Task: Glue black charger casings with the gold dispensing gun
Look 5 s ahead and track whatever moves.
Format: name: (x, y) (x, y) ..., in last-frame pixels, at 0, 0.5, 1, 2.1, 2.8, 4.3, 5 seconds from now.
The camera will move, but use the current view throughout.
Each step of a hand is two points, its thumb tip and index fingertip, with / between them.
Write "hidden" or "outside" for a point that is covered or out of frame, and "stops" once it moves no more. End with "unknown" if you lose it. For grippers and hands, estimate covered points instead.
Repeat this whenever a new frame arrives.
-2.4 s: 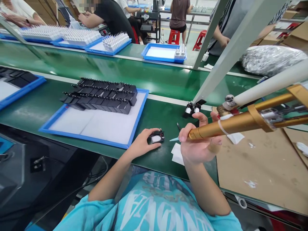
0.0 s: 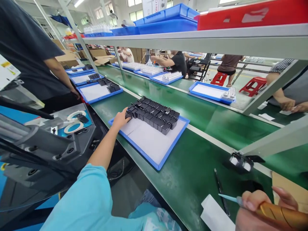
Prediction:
gold dispensing gun: hidden hidden (303, 223) outside outside outside outside
black charger casing: hidden (293, 163) (293, 163) (293, 163) (293, 163) (202, 177) (199, 180)
left hand: (130, 118)/(127, 108) (129, 115)/(128, 113) (140, 120)/(138, 121) (179, 133)/(180, 125) (179, 128)/(176, 117) (195, 183)/(201, 162) (188, 183)/(195, 169)

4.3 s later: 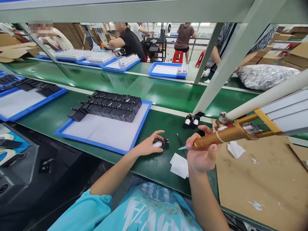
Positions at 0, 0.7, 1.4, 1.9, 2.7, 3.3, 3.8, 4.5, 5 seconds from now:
gold dispensing gun: (238, 132) (234, 133) (229, 132) (229, 132) (223, 130) (231, 129) (236, 134) (235, 134) (239, 134)
black charger casing: (160, 144) (157, 148) (157, 151) (157, 151) (161, 148) (155, 143) (157, 139) (157, 142) (161, 145)
left hand: (162, 151)/(165, 133) (158, 154)/(161, 141) (161, 155)/(159, 146) (161, 156)/(159, 146) (170, 153)/(167, 142) (159, 148)/(160, 138) (159, 142)/(161, 138) (159, 143)/(161, 139) (161, 147)/(160, 140)
right hand: (212, 143)/(215, 129) (209, 143)/(210, 128) (197, 142)/(196, 125) (197, 142)/(194, 125) (191, 141)/(184, 132) (205, 141)/(202, 124) (212, 145)/(209, 128) stops

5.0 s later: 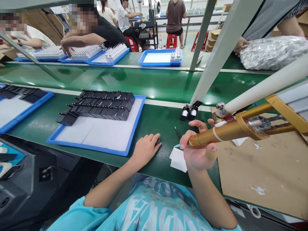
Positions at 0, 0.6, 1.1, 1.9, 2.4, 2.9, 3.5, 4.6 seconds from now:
gold dispensing gun: (243, 127) (242, 126) (230, 130) (242, 124) (242, 122) (238, 122) (239, 121) (229, 120)
black charger casing: (158, 142) (142, 136) (131, 125) (68, 118) stops
black charger casing: (185, 113) (185, 113) (185, 113) (185, 113) (184, 113) (157, 126) (153, 130) (159, 145)
left hand: (159, 143)/(158, 136) (139, 129)/(145, 124) (130, 127)/(120, 116) (75, 114)/(63, 111) (187, 123)/(187, 102) (157, 134)/(165, 120) (158, 133)/(160, 123) (162, 150)/(162, 138)
right hand: (213, 143)/(208, 123) (213, 141)/(210, 121) (219, 142)/(211, 120) (218, 137)/(212, 119) (216, 137)/(213, 122) (214, 139)/(212, 121) (214, 138)/(215, 121) (199, 134)/(195, 117)

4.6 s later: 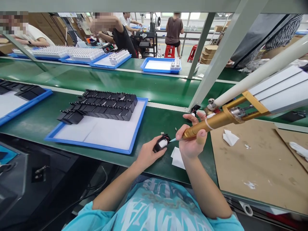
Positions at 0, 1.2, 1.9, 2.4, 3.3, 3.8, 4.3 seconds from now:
gold dispensing gun: (226, 117) (225, 118) (228, 117) (231, 117) (233, 119) (235, 119) (208, 130)
black charger casing: (162, 144) (166, 144) (158, 137) (163, 138) (154, 137) (147, 137) (75, 116)
left hand: (164, 148)/(164, 137) (170, 149)/(170, 137) (161, 138)/(162, 130) (161, 142)/(166, 131) (164, 144)/(164, 140) (145, 131)/(152, 127) (88, 119)/(80, 108)
right hand: (202, 129)/(198, 116) (198, 133)/(192, 123) (208, 131)/(205, 117) (210, 131)/(208, 118) (212, 132)/(208, 120) (213, 132)/(211, 119) (216, 132)/(214, 119)

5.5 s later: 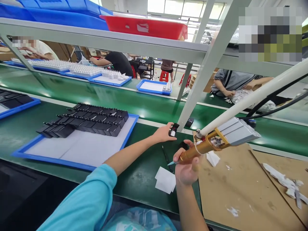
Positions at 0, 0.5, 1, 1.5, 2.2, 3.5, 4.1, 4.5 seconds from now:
gold dispensing gun: (209, 143) (207, 145) (202, 143) (197, 138) (195, 138) (202, 140) stops
black charger casing: (173, 131) (146, 155) (143, 156) (145, 162) (150, 163) (145, 156) (145, 159) (122, 150)
left hand: (176, 140)/(175, 125) (148, 166)/(154, 150) (146, 158)/(147, 153) (152, 168)/(147, 162) (155, 167)/(152, 161) (146, 159)/(151, 153) (150, 161)/(152, 155) (150, 165)/(152, 159)
right hand: (196, 156)/(195, 144) (193, 157)/(194, 144) (185, 153)/(186, 140) (176, 149)/(174, 137) (176, 150)/(174, 135) (189, 152)/(185, 140) (191, 153)/(188, 140) (191, 153)/(188, 141)

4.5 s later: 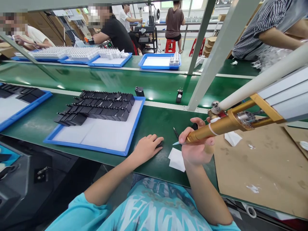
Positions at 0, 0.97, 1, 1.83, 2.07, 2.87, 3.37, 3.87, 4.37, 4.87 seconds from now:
gold dispensing gun: (230, 121) (214, 129) (214, 129) (231, 127) (232, 128) (229, 123) (227, 121) (229, 123) (228, 123) (227, 125)
black charger casing: (131, 135) (83, 119) (81, 118) (83, 119) stops
black charger casing: (140, 92) (140, 92) (140, 92) (122, 92) (144, 96) (161, 95) (169, 112) (155, 145) (158, 144) (161, 147)
black charger casing: (179, 96) (179, 96) (179, 96) (179, 96) (179, 96) (165, 94) (181, 116) stops
left hand: (162, 147)/(163, 141) (93, 121)/(88, 113) (91, 121)/(86, 113) (126, 93)/(123, 87) (140, 96)/(144, 87) (162, 101)/(165, 90) (170, 120)/(178, 106) (159, 156)/(165, 136) (153, 141)/(156, 138) (164, 154)/(162, 144)
right hand: (212, 137)/(206, 122) (220, 138)/(212, 133) (220, 138)/(212, 132) (214, 135)/(211, 119) (214, 136)/(210, 120) (209, 135)/(207, 122) (209, 133)/(210, 119) (207, 136)/(208, 121) (205, 135)/(201, 118) (202, 139)/(194, 120)

